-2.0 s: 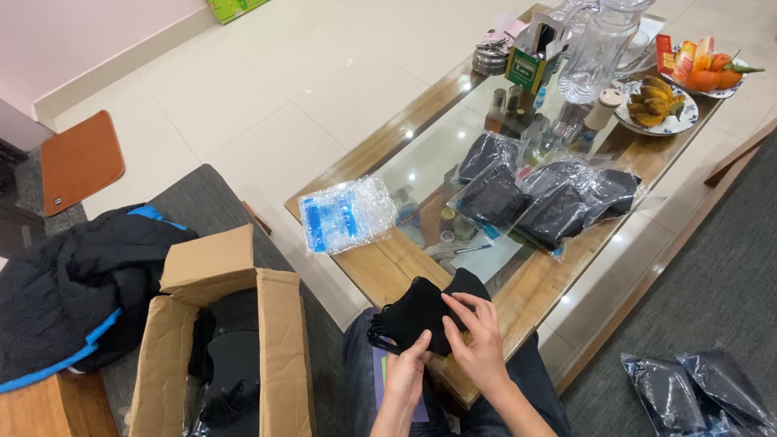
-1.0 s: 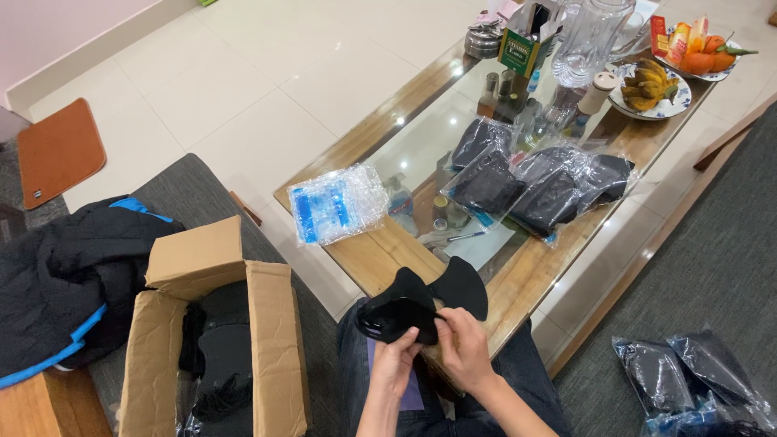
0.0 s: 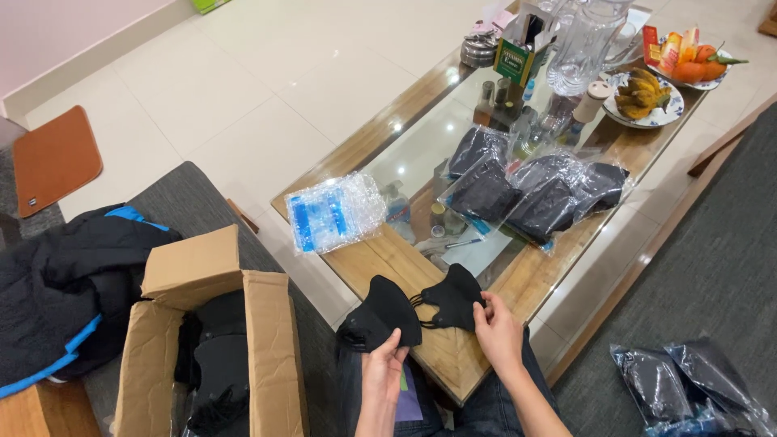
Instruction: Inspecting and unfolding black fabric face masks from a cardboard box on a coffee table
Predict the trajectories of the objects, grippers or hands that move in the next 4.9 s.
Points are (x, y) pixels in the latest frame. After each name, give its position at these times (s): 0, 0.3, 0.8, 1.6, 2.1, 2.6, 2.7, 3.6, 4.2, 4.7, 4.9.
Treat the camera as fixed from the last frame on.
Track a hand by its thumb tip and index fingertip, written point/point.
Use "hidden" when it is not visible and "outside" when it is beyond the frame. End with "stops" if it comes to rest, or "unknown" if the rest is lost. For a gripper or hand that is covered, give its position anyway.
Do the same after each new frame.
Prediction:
stack of black face masks: (379, 317) (385, 314) (398, 312) (398, 313) (397, 316) (369, 317) (372, 316) (401, 319) (441, 303) (408, 321) (409, 323)
black fabric face mask: hidden hidden hidden (401, 314) (401, 320) (452, 301) (452, 300) (460, 296) stops
left hand: (396, 336)/(390, 324) (401, 332)/(398, 319) (412, 333)/(410, 320) (417, 334)/(410, 318) (415, 338)/(413, 326) (384, 333)/(377, 322) (387, 333)/(380, 324) (414, 341)/(412, 324) (414, 338)/(384, 324) (420, 336)/(423, 324) (421, 338)/(420, 323)
right hand: (479, 308)/(483, 297) (467, 315)/(475, 296) (461, 314)/(457, 300) (432, 331)/(429, 314) (435, 332)/(431, 321) (475, 312)/(477, 306) (475, 312)/(479, 303) (465, 312)/(469, 295) (458, 316)/(472, 282) (433, 336)/(444, 295) (438, 330)/(442, 297)

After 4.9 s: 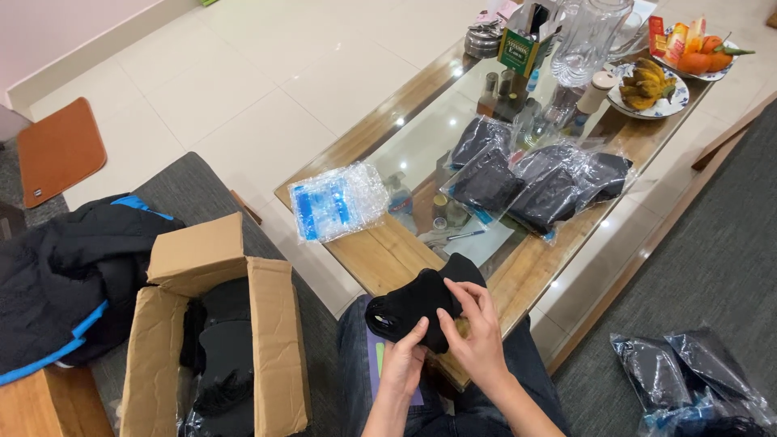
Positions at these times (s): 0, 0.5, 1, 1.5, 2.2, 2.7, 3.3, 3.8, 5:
stack of black face masks: (412, 308) (402, 308) (384, 308) (379, 309) (398, 309) (403, 307) (410, 311) (401, 311) (384, 313)
black fabric face mask: (414, 305) (409, 304) (422, 305) (456, 288) (458, 286) (467, 283) (467, 283) (467, 283) hidden
black fabric face mask: hidden hidden hidden hidden hidden hidden (416, 310) (412, 310) (457, 287)
left hand: (423, 324)/(422, 309) (419, 320)/(415, 309) (409, 328)/(403, 313) (392, 322)/(385, 312) (410, 323)/(406, 309) (416, 324)/(418, 311) (425, 329)/(421, 316) (420, 326)/(420, 317) (398, 324)/(395, 312)
right hand: (441, 314)/(445, 282) (436, 323)/(437, 309) (451, 309)/(448, 299) (478, 294)/(483, 286) (476, 296)/(482, 278) (432, 319)/(438, 285) (436, 318)/(443, 279) (436, 322)/(434, 310) (478, 293)/(482, 284)

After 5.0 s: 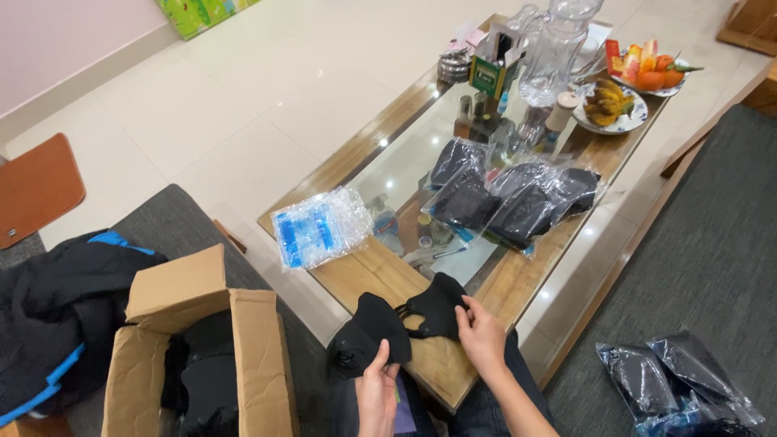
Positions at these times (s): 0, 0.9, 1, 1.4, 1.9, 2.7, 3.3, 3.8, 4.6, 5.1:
stack of black face masks: (369, 336) (387, 332) (387, 331) (390, 330) (391, 331) (389, 331) (353, 338) (369, 336) (388, 332) (396, 332)
black fabric face mask: hidden hidden hidden hidden (395, 330) (396, 332) (432, 310) (441, 309) (443, 302) (443, 302)
left hand: (384, 347)/(380, 335) (400, 345)/(397, 333) (401, 345)/(397, 332) (404, 344)/(401, 330) (409, 347)/(400, 330) (409, 346)/(404, 331) (369, 346)/(365, 335) (386, 347)/(384, 336) (402, 347)/(396, 332) (413, 348)/(407, 331)
right hand: (461, 311)/(465, 301) (459, 310)/(459, 293) (460, 310)/(460, 293) (458, 309)/(462, 291) (417, 334)/(423, 300) (423, 337)/(420, 327) (453, 316)/(453, 314) (462, 317)/(466, 312) (459, 311)/(464, 302) (420, 335)/(425, 304)

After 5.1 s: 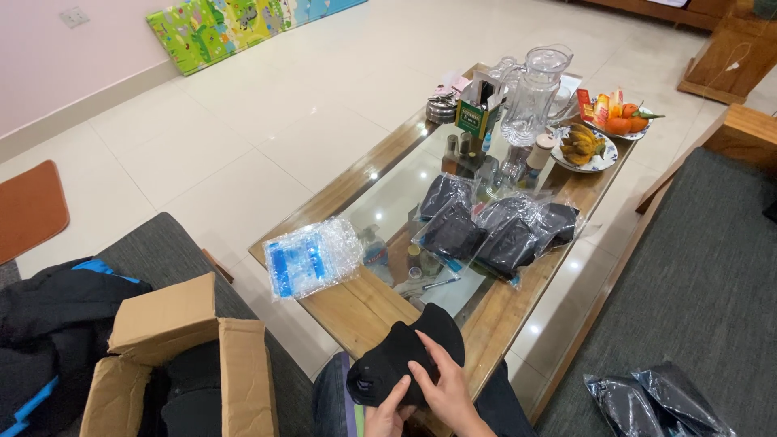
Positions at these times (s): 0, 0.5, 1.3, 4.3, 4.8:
stack of black face masks: (388, 365) (380, 368) (374, 362) (384, 366) (372, 366)
black fabric face mask: hidden (386, 363) (381, 360) (437, 334) (437, 334)
left hand: (405, 382)/(399, 365) (398, 382)/(386, 367) (399, 378)/(384, 353) unknown
right hand: (413, 368)/(418, 336) (410, 373)/(410, 344) (407, 366)/(404, 356) (412, 377)/(415, 344) (410, 378)/(409, 365)

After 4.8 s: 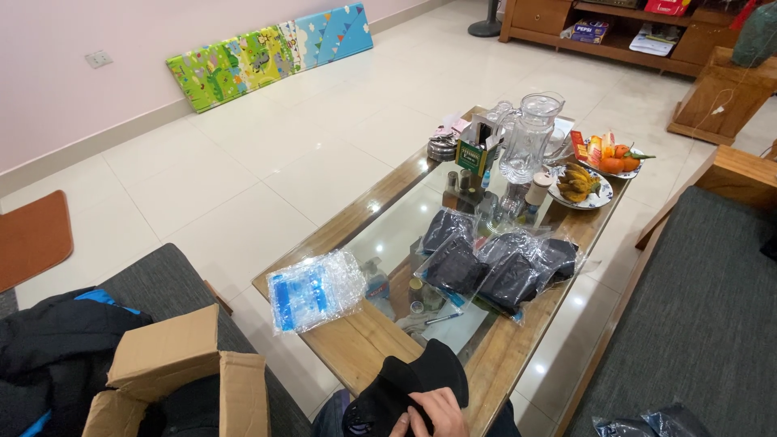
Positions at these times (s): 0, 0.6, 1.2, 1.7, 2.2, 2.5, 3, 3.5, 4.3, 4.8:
stack of black face masks: (372, 401) (360, 402) (342, 415) (357, 409) (376, 403) (380, 403) (387, 405) (374, 405) (338, 413) (354, 411)
black fabric face mask: (387, 398) (380, 413) (429, 379) (433, 375) (431, 374) (434, 369) (434, 369) (434, 369) hidden hidden
black fabric face mask: hidden hidden hidden hidden hidden hidden (391, 401) (385, 396) (427, 373) (430, 378)
right hand: (411, 414)/(410, 400) (419, 415)/(411, 407) (450, 388)/(452, 386) (454, 385)/(465, 363) (448, 383)/(458, 363) (449, 382)/(459, 360) (421, 394)/(420, 364) (409, 420)/(405, 407) (452, 390)/(452, 383) (454, 394)/(462, 369)

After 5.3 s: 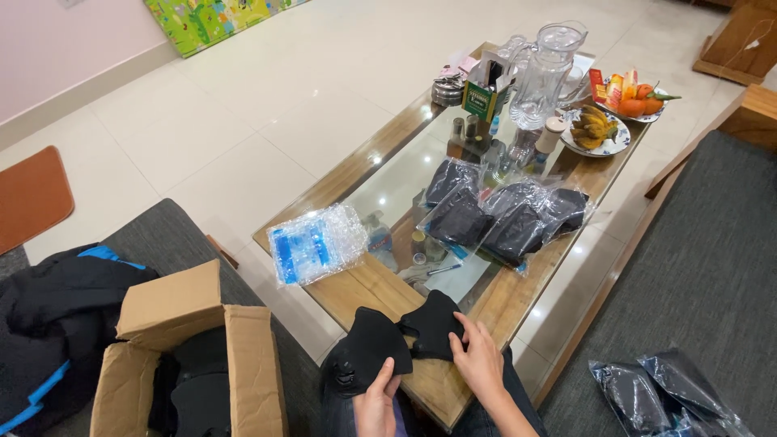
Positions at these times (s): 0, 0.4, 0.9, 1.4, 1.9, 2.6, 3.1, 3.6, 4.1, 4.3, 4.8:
stack of black face masks: (369, 350) (381, 350) (388, 352) (391, 355) (389, 355) (386, 349) (382, 347) (382, 349) (342, 352) (348, 352) (365, 355)
black fabric face mask: hidden hidden (391, 347) (396, 350) (396, 348) (390, 345) (388, 342) (395, 349) (430, 326) stops
left hand: (389, 365)/(383, 352) (399, 368)/(391, 352) (406, 370)/(400, 355) (410, 374)/(400, 358) (410, 372)/(400, 361) (405, 365)/(398, 353) (403, 366)/(398, 356) (409, 372)/(401, 358) (362, 362)/(363, 358) (369, 363)/(365, 355) (388, 369)/(380, 352)
right hand: (455, 337)/(458, 316) (431, 338)/(439, 312) (419, 354)/(419, 320) (420, 355)/(419, 328) (422, 353)/(423, 341) (421, 352)/(420, 325) (418, 356)/(418, 343) (424, 355)/(422, 343) (453, 332)/(453, 327) (459, 330)/(462, 327) (456, 333)/(465, 319)

